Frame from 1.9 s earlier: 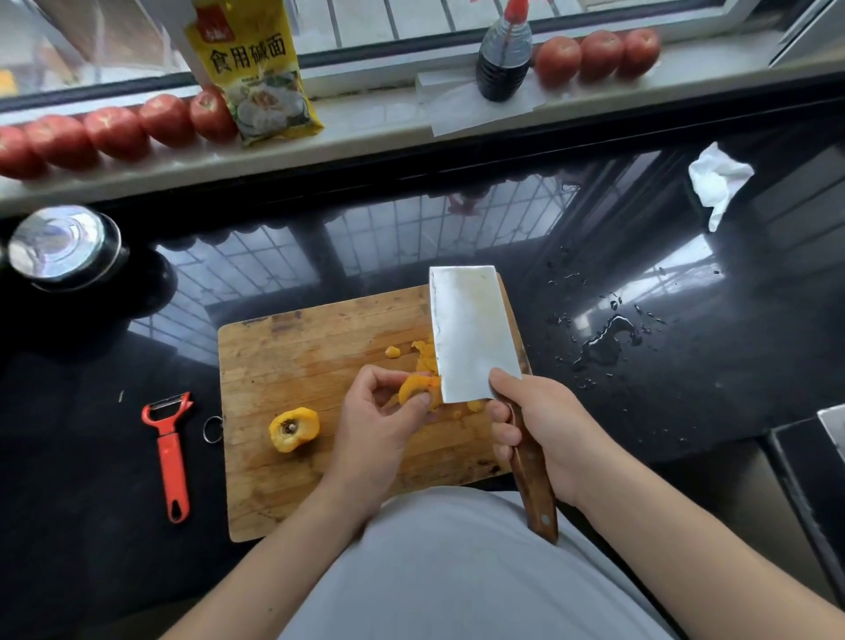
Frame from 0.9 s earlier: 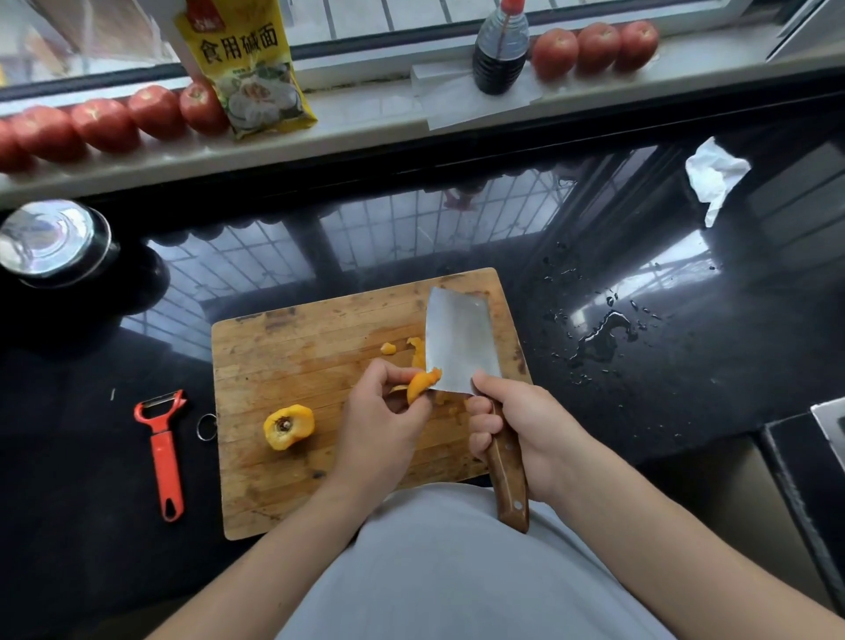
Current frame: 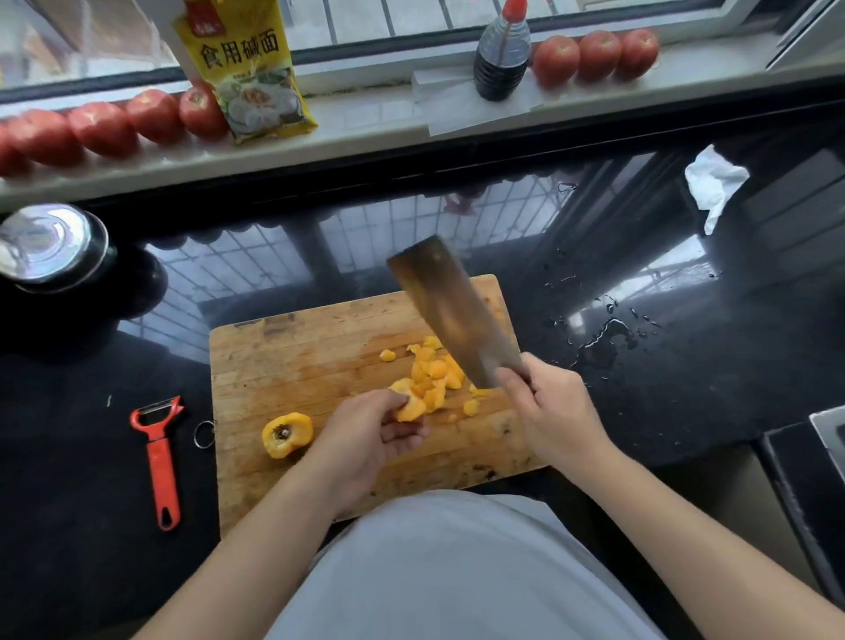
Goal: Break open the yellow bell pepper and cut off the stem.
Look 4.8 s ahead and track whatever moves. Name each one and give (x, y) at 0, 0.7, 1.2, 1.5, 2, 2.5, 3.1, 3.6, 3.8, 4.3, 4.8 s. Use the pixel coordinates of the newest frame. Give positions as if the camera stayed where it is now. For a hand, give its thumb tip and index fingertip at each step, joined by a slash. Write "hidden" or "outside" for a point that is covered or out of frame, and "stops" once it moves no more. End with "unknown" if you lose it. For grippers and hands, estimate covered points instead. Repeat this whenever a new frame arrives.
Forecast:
cleaver with wooden handle: (462, 321) (478, 335) (437, 376) (399, 409) (379, 415) (392, 398) (378, 396) (366, 398) (367, 395) (356, 397) (351, 401)
small yellow pepper section with stem: (408, 401) (400, 385) (363, 456) (363, 456) (380, 468) (375, 468) (372, 460) (371, 456) (370, 454) stops
left hand: (404, 397)/(419, 404) (404, 384)/(407, 394) (363, 457)/(360, 440) (361, 451)/(359, 455) (380, 473)/(370, 456) (376, 473)/(367, 459) (363, 457)/(359, 452) (366, 453)/(363, 453) (366, 452)/(363, 451) (364, 449)/(361, 447) (358, 444)/(349, 440)
right hand: (501, 366)/(507, 388) (510, 379)/(509, 396) (476, 413)/(488, 440) (442, 441)/(455, 467) (411, 452)/(412, 473) (417, 440)/(417, 472) (407, 439)/(410, 468) (398, 441)/(401, 466) (399, 437)/(402, 463) (391, 442)/(394, 456) (389, 445)/(397, 461)

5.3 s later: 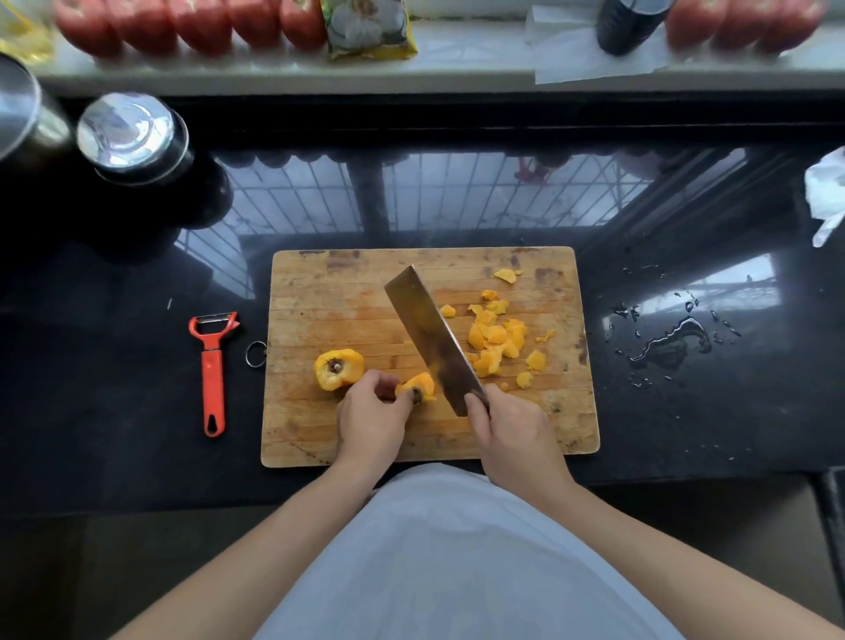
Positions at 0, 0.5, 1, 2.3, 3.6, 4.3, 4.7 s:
cleaver with wooden handle: (440, 346) (428, 372) (427, 372) (446, 370) (442, 395) (443, 387) (437, 380)
small yellow pepper section with stem: (417, 388) (415, 385) (413, 387) (437, 404) (429, 391) stops
left hand: (411, 384)/(402, 382) (410, 382)/(405, 385) (405, 381)/(407, 378) (412, 409)/(425, 433) (429, 396)/(441, 423) stops
right hand: (466, 397)/(471, 422) (467, 423)/(482, 443) (465, 421)/(485, 440) (479, 415)/(487, 433) (492, 446)/(510, 462) (489, 439)/(504, 453) (478, 426)/(500, 444)

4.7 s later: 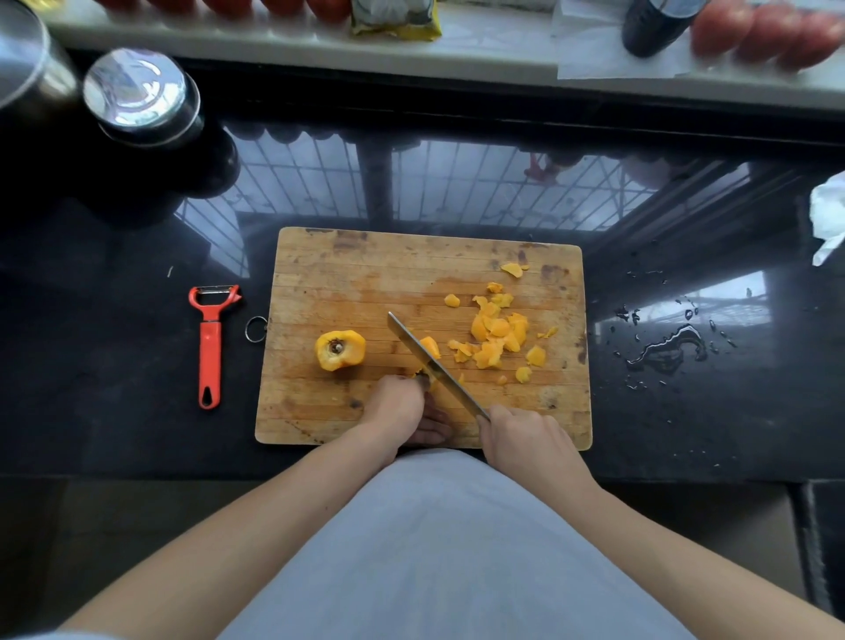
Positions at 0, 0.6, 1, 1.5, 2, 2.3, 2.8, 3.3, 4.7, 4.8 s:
cleaver with wooden handle: (438, 367) (439, 373) (439, 370) (436, 365) (437, 361) (419, 336) (436, 364) (426, 396) (408, 367) (410, 375)
small yellow pepper section with stem: (425, 377) (428, 375) (428, 376) (429, 375) (431, 379) (425, 384) (412, 397) (416, 391) stops
left hand: (428, 382)/(439, 408) (427, 383)/(442, 408) (425, 386)/(442, 413) (426, 387)/(441, 412) (427, 388)/(440, 415) (423, 388)/(425, 421) (411, 398)/(411, 406) (414, 388)/(418, 406) (406, 390)/(414, 411) (401, 388)/(400, 420)
right hand: (477, 415)/(496, 435) (485, 422)/(500, 441) (477, 421)/(492, 439) (483, 431)/(496, 446) (472, 406)/(487, 427) (455, 381)/(467, 403) (470, 413)/(483, 436) (483, 461)/(491, 463) (466, 406)/(474, 422) (473, 413)/(475, 414)

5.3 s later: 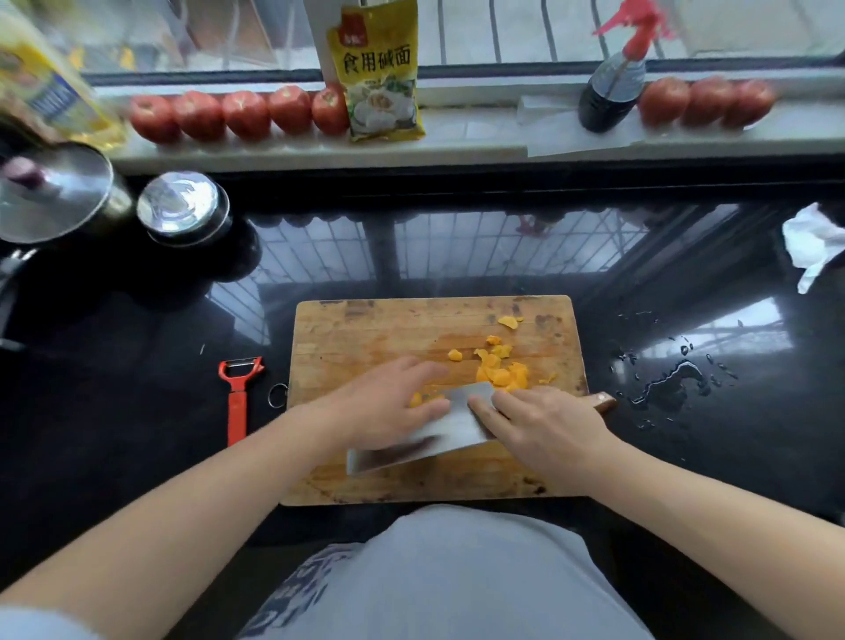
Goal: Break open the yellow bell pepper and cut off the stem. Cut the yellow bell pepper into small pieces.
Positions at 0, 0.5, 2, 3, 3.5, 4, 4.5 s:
cleaver with wooden handle: (433, 428) (430, 394) (456, 371) (495, 365) (553, 377) (443, 399) (454, 380)
small yellow pepper section with stem: (430, 441) (430, 441) (430, 441) (432, 440) (501, 381) stops
large yellow pepper half: (353, 410) (353, 410) (353, 410) (353, 410) (353, 410) (356, 412) (410, 444)
yellow pepper chunk: (426, 388) (416, 377) (358, 350) stops
small yellow pepper wedge: (415, 399) hidden (340, 326) (332, 330) stops
left hand: (447, 401)/(449, 371) (371, 330)/(374, 335) (351, 325)/(363, 326) (437, 460)/(440, 428) (439, 390)/(443, 386) (363, 431)/(351, 384) (412, 462)/(409, 420)
right hand: (517, 429)/(483, 389) (521, 419)/(483, 372) (511, 405)/(501, 371) (529, 415)/(524, 420) (570, 433)/(564, 457) (471, 444)/(474, 470) (464, 417)/(458, 437)

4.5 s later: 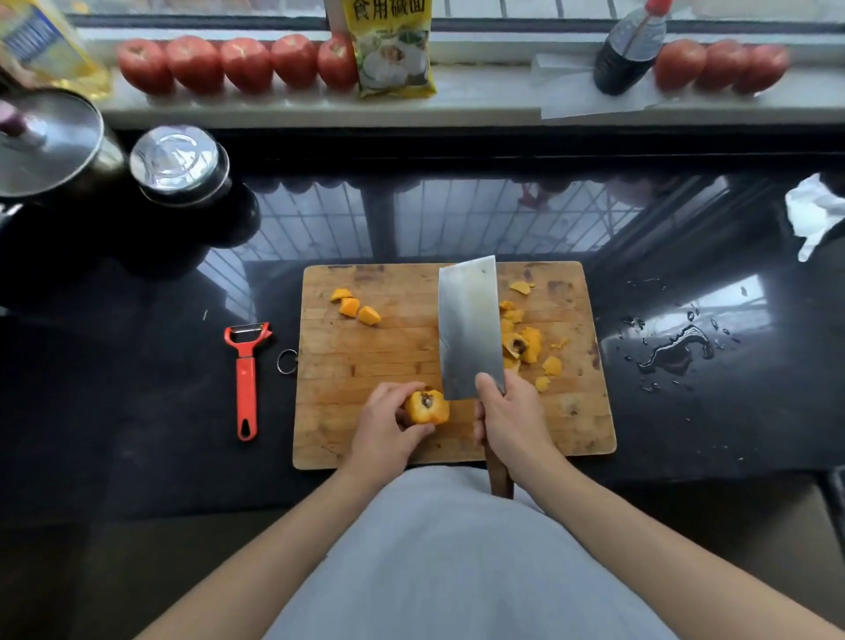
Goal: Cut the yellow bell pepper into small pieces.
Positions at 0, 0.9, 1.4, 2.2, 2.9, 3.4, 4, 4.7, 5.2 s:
cleaver with wooden handle: (473, 342) (464, 346) (460, 344) (456, 343) (495, 337) (471, 333) (462, 329) (464, 326) (490, 325)
large yellow pepper half: (426, 406) (433, 413) (429, 415) (427, 413) (420, 397) (420, 394) (418, 393) (422, 387) (416, 383)
left hand: (429, 425)/(424, 383) (439, 431)/(425, 396) (436, 432)/(423, 398) (435, 429)/(423, 396) (405, 406)/(394, 358) (407, 379)/(408, 368) (406, 380)/(407, 364) (411, 376)/(403, 367) (420, 395)/(403, 353)
right hand: (483, 378)/(477, 397) (478, 391)/(474, 417) (472, 389)/(469, 415) (464, 389)/(461, 414) (506, 385)/(506, 409) (478, 373)/(472, 398) (468, 373)/(462, 396) (463, 372)/(455, 393) (490, 375)/(485, 398)

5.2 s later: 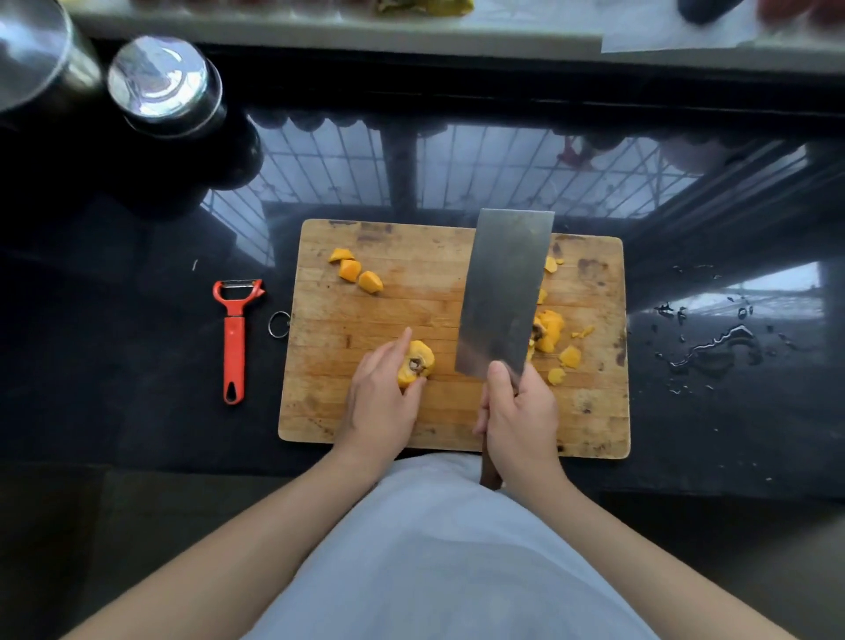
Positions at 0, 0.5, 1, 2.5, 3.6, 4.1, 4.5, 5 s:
cleaver with wooden handle: (503, 309) (486, 318) (510, 323) (484, 313) (479, 310) (489, 293) (484, 313) (482, 307)
large yellow pepper half: (415, 363) (445, 364) (460, 374) (452, 376) (446, 373) (445, 384) (445, 377) (446, 371)
left hand: (418, 377)/(404, 328) (438, 395)/(432, 333) (460, 389)/(455, 355) (466, 384)/(448, 364) (459, 387)/(440, 350) (434, 394)/(449, 358) (441, 373)/(432, 350) (445, 366)/(428, 370)
right hand: (497, 366)/(488, 392) (492, 378)/(488, 405) (513, 377)/(507, 402) (501, 380)/(502, 395) (495, 375)/(502, 398) (507, 354)/(502, 381) (499, 370)/(496, 396) (494, 369)/(494, 393)

